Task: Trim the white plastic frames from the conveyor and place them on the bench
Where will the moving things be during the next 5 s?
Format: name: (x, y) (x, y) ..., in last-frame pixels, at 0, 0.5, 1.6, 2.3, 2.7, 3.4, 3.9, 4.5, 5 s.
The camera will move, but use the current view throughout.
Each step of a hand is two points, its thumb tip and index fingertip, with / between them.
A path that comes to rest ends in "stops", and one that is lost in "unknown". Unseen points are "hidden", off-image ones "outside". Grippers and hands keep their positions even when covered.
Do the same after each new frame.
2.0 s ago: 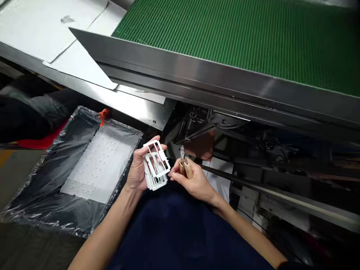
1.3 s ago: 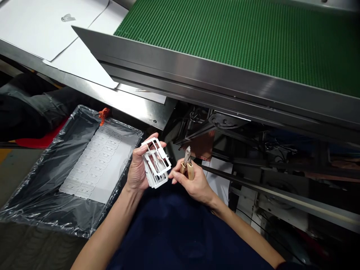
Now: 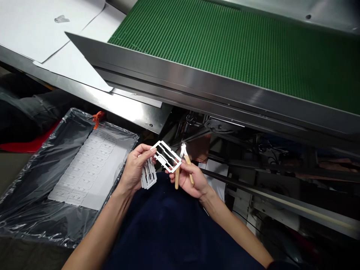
wooden-handled cutting pliers: (183, 159) (183, 161) (159, 172) (146, 154) (128, 139) (131, 107) stops
stack of white plastic frames: (148, 173) (150, 174) (150, 164) (137, 155) (105, 143) (48, 26) (51, 40) stops
left hand: (156, 150)/(153, 152) (159, 151)/(156, 152) (144, 141)/(150, 148) (125, 138)/(132, 139) (101, 132)/(105, 136) (61, 35)/(45, 26) (32, 114)/(23, 114) (103, 148)/(102, 148) (116, 141)/(112, 140)
right hand: (179, 163)/(175, 163) (183, 155)/(176, 165) (154, 175)/(159, 170) (136, 163)/(142, 158) (118, 143)/(125, 135) (130, 109)/(133, 101) (134, 112)/(135, 102) stops

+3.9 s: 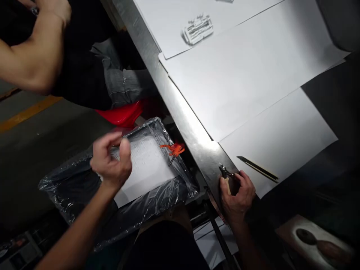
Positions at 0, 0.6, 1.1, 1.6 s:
left hand: (126, 138)/(118, 131) (153, 158)/(152, 155) (168, 157)/(165, 153) (177, 159)/(175, 157)

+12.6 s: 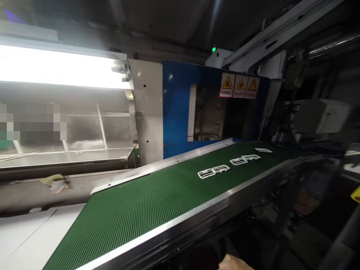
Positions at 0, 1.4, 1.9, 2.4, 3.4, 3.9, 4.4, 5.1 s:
white plastic frame: (206, 173) (208, 173) (195, 209) outside outside hidden hidden outside

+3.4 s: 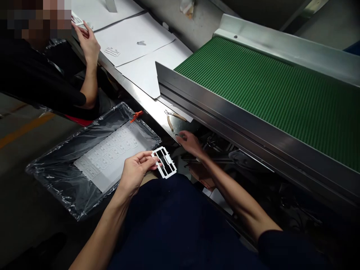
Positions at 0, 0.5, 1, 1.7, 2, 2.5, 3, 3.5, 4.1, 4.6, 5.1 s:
wooden-handled cutting pliers: (172, 119) (170, 118) (171, 129) (183, 156) (182, 165) (179, 171) (176, 174) (177, 175) (183, 174) (187, 172) (203, 164)
white plastic frame: (164, 162) (150, 161) (150, 158) (166, 166) (167, 176) (165, 183) (163, 188) (164, 190) (168, 190) (171, 191) (171, 186)
left hand: (160, 157)/(156, 154) (140, 159)/(138, 156) (142, 154)/(139, 152) (160, 159)/(158, 156) (161, 160)/(163, 161) (160, 168)/(157, 173) (156, 175)/(153, 181) (160, 173)/(161, 178) (168, 172)/(168, 178) (173, 171)/(169, 177) (179, 172)/(181, 170)
right hand: (177, 137)/(178, 134) (170, 128)/(178, 117) (171, 131)/(172, 132) (174, 165)/(177, 168) (174, 173)/(176, 175) (171, 180)/(174, 182) (169, 183)/(172, 185) (175, 186)/(178, 178) (192, 180)/(199, 176) (195, 178)/(202, 175) (207, 171)/(212, 174)

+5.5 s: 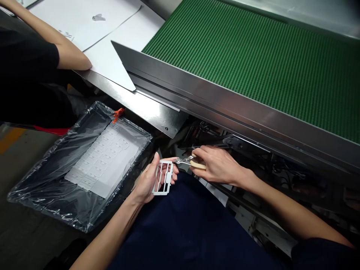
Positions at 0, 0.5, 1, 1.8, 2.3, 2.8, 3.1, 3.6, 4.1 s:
wooden-handled cutting pliers: (191, 162) (188, 164) (194, 153) (325, 127) outside outside outside (205, 131) (190, 149)
white plastic frame: (163, 178) (162, 180) (161, 176) (164, 160) (168, 165) (174, 173) (179, 178) (152, 187) (146, 202)
white plastic frame: hidden hidden hidden hidden outside outside (319, 145) (168, 147) (178, 166)
left hand: (160, 154)/(177, 160) (162, 156)/(180, 164) (160, 152)/(177, 157) (174, 147)/(175, 149) unknown
right hand: (195, 168)/(197, 160) (192, 169)/(195, 163) (191, 159)/(200, 163) unknown

